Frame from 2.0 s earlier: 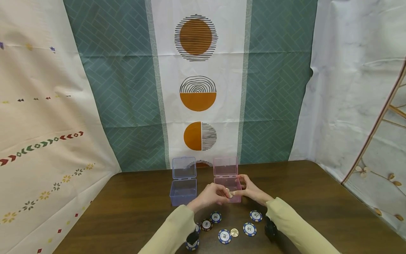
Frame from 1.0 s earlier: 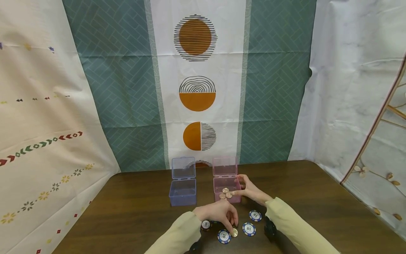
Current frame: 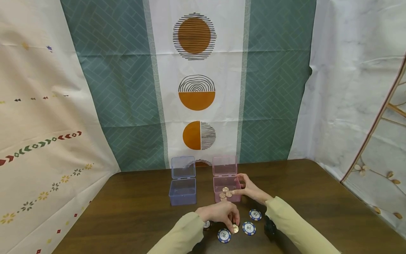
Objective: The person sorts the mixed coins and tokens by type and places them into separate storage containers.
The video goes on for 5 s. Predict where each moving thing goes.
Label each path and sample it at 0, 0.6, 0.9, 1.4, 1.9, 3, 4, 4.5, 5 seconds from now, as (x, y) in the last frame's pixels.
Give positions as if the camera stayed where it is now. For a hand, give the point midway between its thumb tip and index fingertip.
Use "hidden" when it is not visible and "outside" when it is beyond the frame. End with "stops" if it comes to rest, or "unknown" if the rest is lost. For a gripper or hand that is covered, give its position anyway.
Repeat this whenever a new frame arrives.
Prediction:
gold coin: (235, 229) (235, 226) (235, 222) (236, 215) (234, 209) (222, 184) (222, 190) hidden hidden
left hand: (234, 230) (233, 226) (233, 221) (234, 213) (232, 207) (218, 183) (210, 175) (193, 172) (178, 175)

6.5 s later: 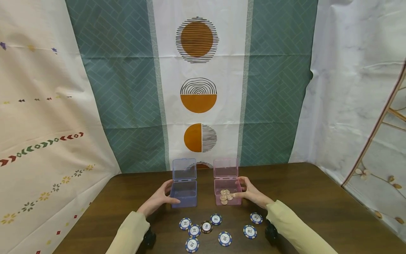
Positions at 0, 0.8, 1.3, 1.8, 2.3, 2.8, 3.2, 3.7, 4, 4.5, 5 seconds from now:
blue poker chip: (256, 218) (256, 218) (256, 218) (256, 218) (256, 218) (255, 217) (254, 217) (254, 215) (253, 210) (245, 196) (223, 190)
right hand: (234, 187) (234, 187) (235, 186) (245, 197) (252, 214) (253, 217) (252, 217) (251, 216) (251, 211) (243, 197) (221, 192)

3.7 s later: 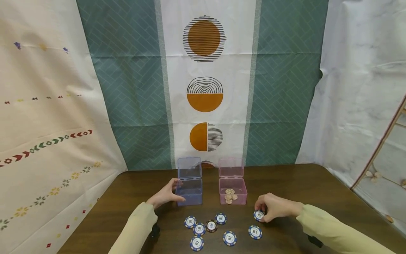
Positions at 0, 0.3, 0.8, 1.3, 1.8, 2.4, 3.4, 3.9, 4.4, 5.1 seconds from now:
blue poker chip: (259, 215) (259, 210) (250, 197) (229, 190) (207, 187) (197, 186) (196, 197) stops
right hand: (256, 217) (257, 212) (248, 198) (227, 192) (205, 189) (193, 189) (197, 184) (204, 189) (210, 205) (217, 218)

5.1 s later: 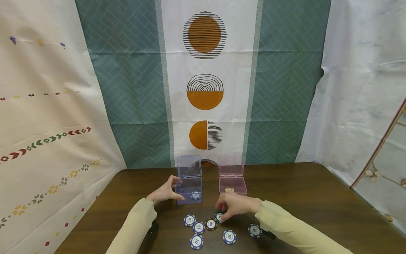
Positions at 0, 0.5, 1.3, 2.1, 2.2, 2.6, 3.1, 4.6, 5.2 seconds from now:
dark green poker chip: (219, 217) (220, 217) (218, 216) (207, 197) (204, 195) (196, 189) (194, 184) (192, 197) (192, 197)
right hand: (217, 216) (218, 218) (216, 217) (204, 199) (202, 197) (193, 192) (190, 186) (190, 186) (197, 204)

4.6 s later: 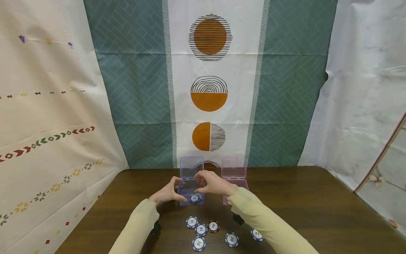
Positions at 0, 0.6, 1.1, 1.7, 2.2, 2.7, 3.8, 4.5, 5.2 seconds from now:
dark brown poker chip: (213, 226) (213, 226) (213, 226) (214, 226) (214, 224) (213, 219) (202, 189) (198, 185) (196, 196)
right hand: (193, 187) (200, 205) (209, 219) (212, 225) (212, 225) (211, 219) (200, 191) (195, 187) (192, 183)

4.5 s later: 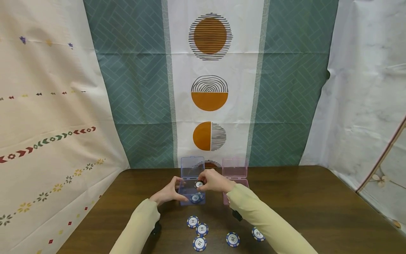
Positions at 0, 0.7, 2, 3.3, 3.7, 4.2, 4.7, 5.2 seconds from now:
dark brown poker chip: (199, 185) (197, 196) stops
blue poker chip: (258, 234) (258, 234) (258, 234) (259, 233) (256, 230) (256, 229) (249, 221) (236, 205)
right hand: (196, 187) (193, 183) (227, 196) (255, 235) (254, 233) (253, 231) (247, 222) (233, 206)

